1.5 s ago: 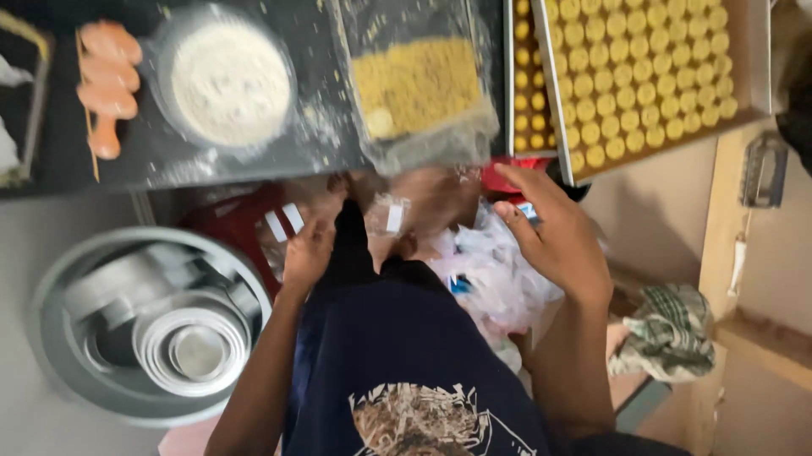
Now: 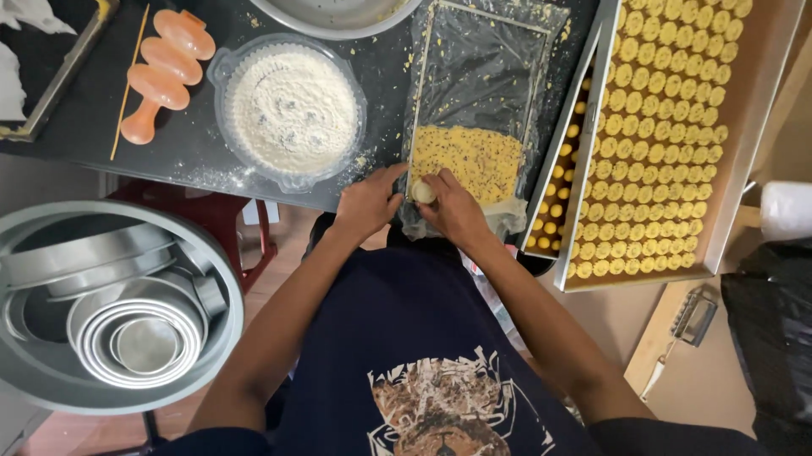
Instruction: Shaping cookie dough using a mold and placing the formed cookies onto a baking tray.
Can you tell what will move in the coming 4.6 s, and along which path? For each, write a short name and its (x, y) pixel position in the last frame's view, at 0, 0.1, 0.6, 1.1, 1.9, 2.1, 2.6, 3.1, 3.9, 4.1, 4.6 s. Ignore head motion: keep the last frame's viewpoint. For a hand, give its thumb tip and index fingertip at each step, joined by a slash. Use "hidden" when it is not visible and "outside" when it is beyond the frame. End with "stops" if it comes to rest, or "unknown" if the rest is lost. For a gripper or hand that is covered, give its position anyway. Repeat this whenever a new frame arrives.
cream plunger cookie mold: (424, 191) (424, 193) (422, 191) (422, 189) (420, 190) (422, 191) (426, 192) (460, 185) (510, 203) (529, 204) (557, 202)
round speckled yellow cookie: hidden hidden hidden hidden hidden hidden hidden (445, 184) (498, 204) (520, 207) (563, 200)
left hand: (401, 198)/(403, 163) (401, 198)/(404, 163) (410, 197)/(409, 173) (430, 196)/(415, 177) (430, 197)/(412, 178) (427, 193)/(408, 174) (404, 204)/(399, 183) (449, 219)/(441, 161) (513, 227)/(526, 190) (537, 227)/(553, 193) (590, 229)/(615, 186)
right hand: (421, 207)/(424, 180) (420, 205)/(424, 180) (419, 203)/(420, 179) (420, 204)/(423, 178) (420, 206)/(424, 180) (419, 204)/(423, 179) (425, 207)/(425, 182) (472, 195)/(463, 169) (512, 208)/(518, 199) (530, 211)/(539, 204) (576, 208)/(569, 201)

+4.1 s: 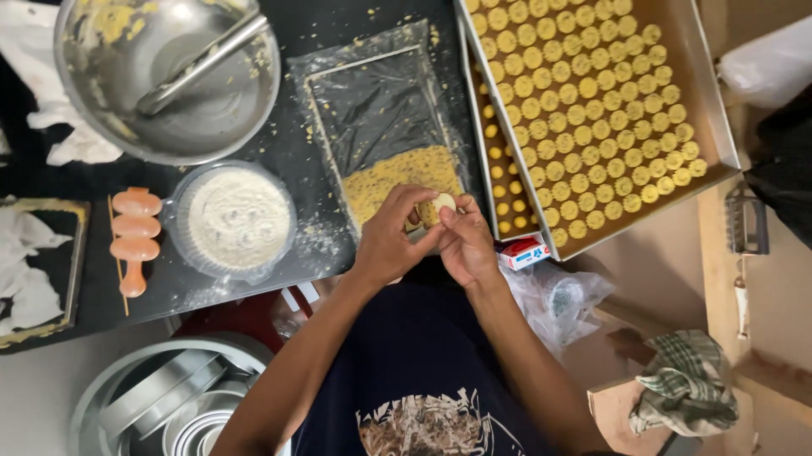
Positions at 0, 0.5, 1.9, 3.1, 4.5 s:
cream plunger cookie mold: (440, 205) (482, 187) (532, 164) (525, 168) (538, 175)
round speckled yellow cookie: (428, 213) (472, 186) (530, 167) (522, 171) (533, 179)
left hand: (442, 226)/(434, 191) (495, 204)/(491, 157) (531, 185)/(532, 159) (526, 190)/(524, 161) (531, 199)/(532, 166)
right hand: (448, 209)/(458, 198) (493, 186)/(487, 183) (527, 173)/(530, 156) (522, 176)/(529, 155) (532, 182)/(546, 162)

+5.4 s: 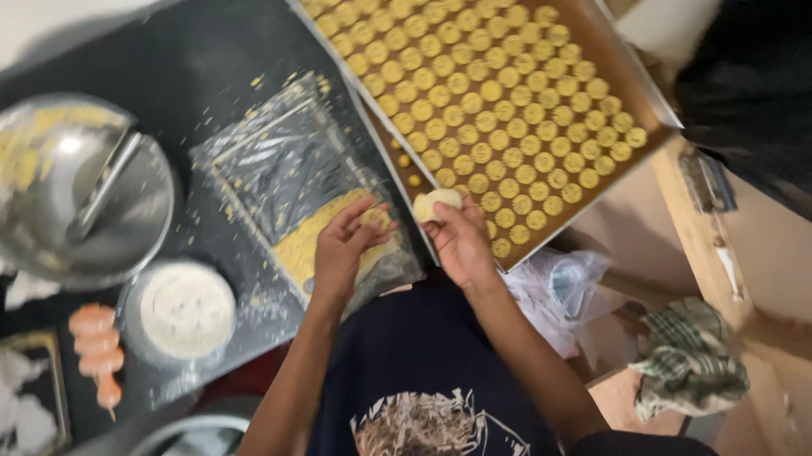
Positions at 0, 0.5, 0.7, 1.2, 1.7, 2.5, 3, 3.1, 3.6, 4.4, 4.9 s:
cream plunger cookie mold: (438, 204) (478, 242) (504, 233) (549, 223) (552, 207) (533, 189) (448, 206) (434, 213) (399, 244) (398, 252) (437, 268)
round speckled yellow cookie: (376, 220) (432, 129) (460, 90) (518, 6) stops
clear plastic sheet: (304, 193) (304, 193) (304, 193) (304, 193) (304, 193) (304, 193) (291, 185) (292, 191) (308, 212) (305, 214) (324, 211)
left hand: (375, 224)/(376, 198) (430, 132)/(436, 113) (480, 50)/(492, 33) (514, 15)/outside outside (487, 3)/outside (349, 262)/(340, 235) (343, 277)/(336, 264) (394, 335)/(395, 317) (397, 340)/(410, 329) (364, 336)/(368, 334)
right hand: (442, 204)/(447, 191) (480, 243)/(485, 231) (506, 235)/(510, 223) (553, 223)/(559, 215) (555, 206)/(559, 198) (533, 190)/(542, 177) (453, 204)/(452, 187) (438, 211)/(436, 193) (403, 241)/(402, 225) (402, 246)/(401, 234) (443, 266)/(442, 250)

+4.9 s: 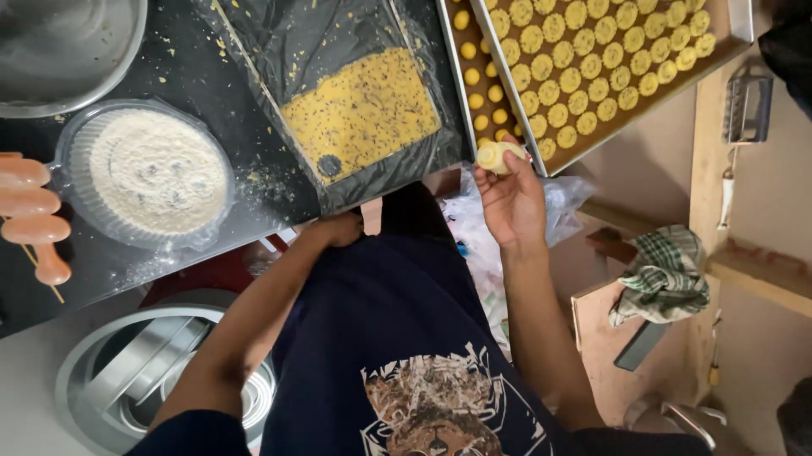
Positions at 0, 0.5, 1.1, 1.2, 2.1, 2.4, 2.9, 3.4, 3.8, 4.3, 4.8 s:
cream plunger cookie mold: (500, 157) (414, 150) (355, 161) (361, 152) (355, 170) (357, 161) (351, 164) stops
clear plastic sheet: (340, 79) (330, 73) (322, 71) stops
left hand: (370, 234)/(370, 233) (330, 224)/(320, 233) (328, 186)/(318, 168) (333, 185)/(323, 164) (344, 179)/(344, 148) (346, 177)/(348, 148) (307, 170)/(299, 151) (311, 175)/(306, 158) (333, 182)/(338, 166) stops
right hand: (512, 154)/(507, 137) (404, 159)/(419, 122) (355, 175)/(338, 147) (357, 169)/(350, 134) (370, 154)/(347, 157) (367, 156)/(352, 150) (354, 179)/(339, 150) (368, 176)/(332, 151) (359, 178)/(339, 152) (361, 173)/(336, 152) (350, 184)/(338, 152)

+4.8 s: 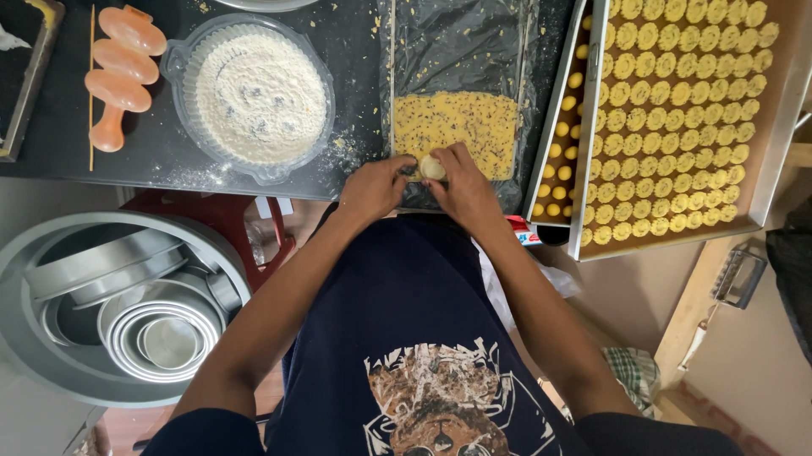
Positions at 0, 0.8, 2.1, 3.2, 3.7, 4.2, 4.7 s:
cream plunger cookie mold: (431, 167) (430, 167) (434, 169) (464, 162) (482, 161) (482, 162) (534, 161)
round speckled yellow cookie: hidden hidden hidden (452, 163) (469, 163) (467, 162) (527, 161)
left hand: (403, 179)/(413, 163) (424, 177)/(421, 152) (442, 171)/(420, 156) (470, 192)/(462, 136) (490, 183)/(488, 143) (487, 185)/(489, 144) (540, 189)/(551, 152)
right hand: (425, 186)/(432, 154) (426, 180)/(431, 152) (429, 181)/(432, 158) (485, 158)/(477, 143) (499, 160)/(497, 156) (493, 162)/(499, 163) (543, 168)/(547, 164)

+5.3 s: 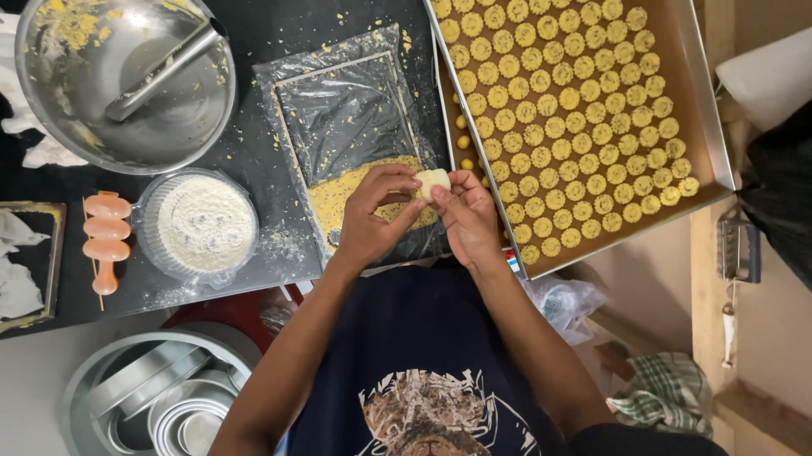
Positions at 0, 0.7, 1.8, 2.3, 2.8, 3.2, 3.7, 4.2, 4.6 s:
cream plunger cookie mold: (433, 184) (440, 180) (456, 184) (459, 182) (460, 179) (464, 180) (473, 180) (486, 188) (524, 193)
round speckled yellow cookie: (417, 187) (428, 181) (443, 184) (444, 184) (443, 181) (446, 180) (447, 178) (436, 178) (473, 163)
left hand: (423, 205)/(417, 183) (433, 200)/(425, 162) (450, 208)/(444, 167) (451, 203)/(445, 174) (448, 200)/(443, 167) (450, 199)/(445, 165) (453, 199)/(447, 158) (431, 178)/(437, 148) (473, 160)/(473, 147)
right hand: (441, 187)/(447, 179) (447, 175)/(446, 161) (464, 181)/(461, 161) (467, 183)/(465, 162) (470, 184)/(470, 161) (475, 185)/(477, 160) (487, 182)/(483, 157) (508, 180)/(489, 161) (548, 188)/(529, 172)

